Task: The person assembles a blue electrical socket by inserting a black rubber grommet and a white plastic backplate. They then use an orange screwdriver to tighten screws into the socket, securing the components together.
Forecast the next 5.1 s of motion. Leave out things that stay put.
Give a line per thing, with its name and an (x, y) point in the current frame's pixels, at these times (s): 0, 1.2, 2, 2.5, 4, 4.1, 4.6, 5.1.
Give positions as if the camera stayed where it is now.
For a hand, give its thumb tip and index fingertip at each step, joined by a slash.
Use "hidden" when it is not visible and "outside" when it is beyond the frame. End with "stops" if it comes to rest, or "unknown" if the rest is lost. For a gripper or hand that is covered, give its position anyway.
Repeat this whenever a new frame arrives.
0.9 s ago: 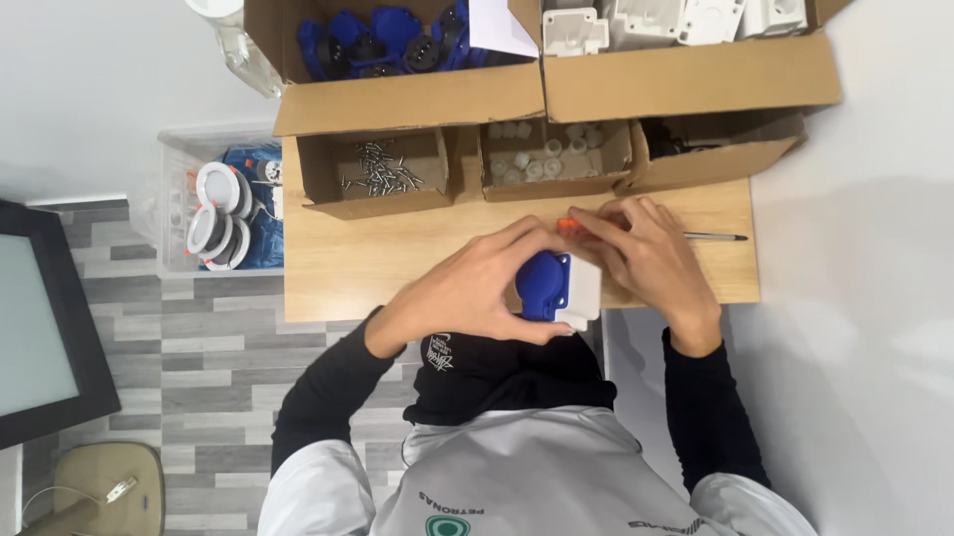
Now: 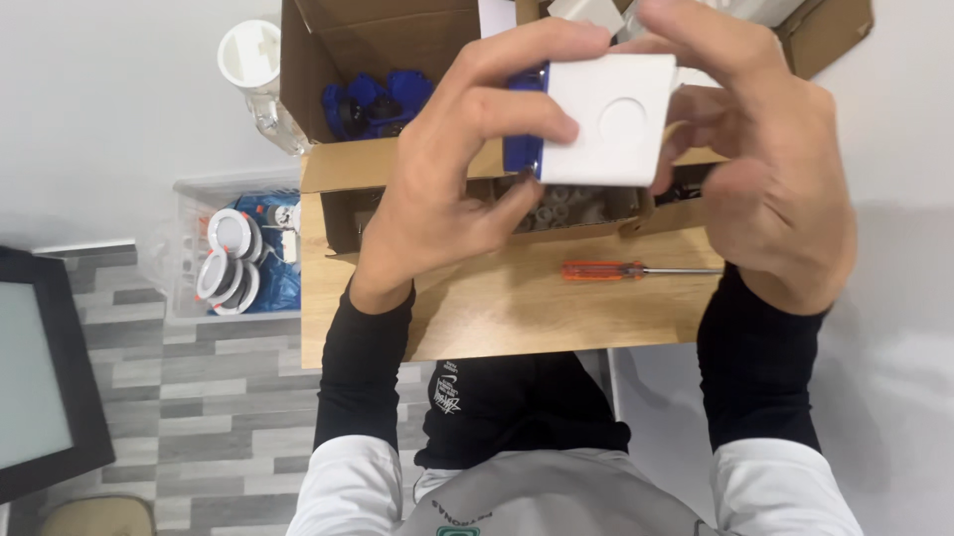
blue and white electrical socket: (590, 119) (611, 139) (638, 184) (650, 174) (602, 167) (604, 162) (626, 165) (630, 187)
left hand: (532, 159)/(567, 132) (592, 237)/(576, 63) (594, 221)/(621, 196) (603, 209)/(611, 195) (596, 250)/(569, 83) (591, 228)/(574, 96) (562, 193)/(602, 146) (613, 253)/(572, 102)
right hand: (719, 192)/(664, 18) (625, 193)/(687, 78) (674, 248)/(776, 51) (689, 241)/(711, 77) (640, 223)/(688, 162) (638, 235)/(690, 171) (671, 245)/(691, 80) (659, 249)/(674, 166)

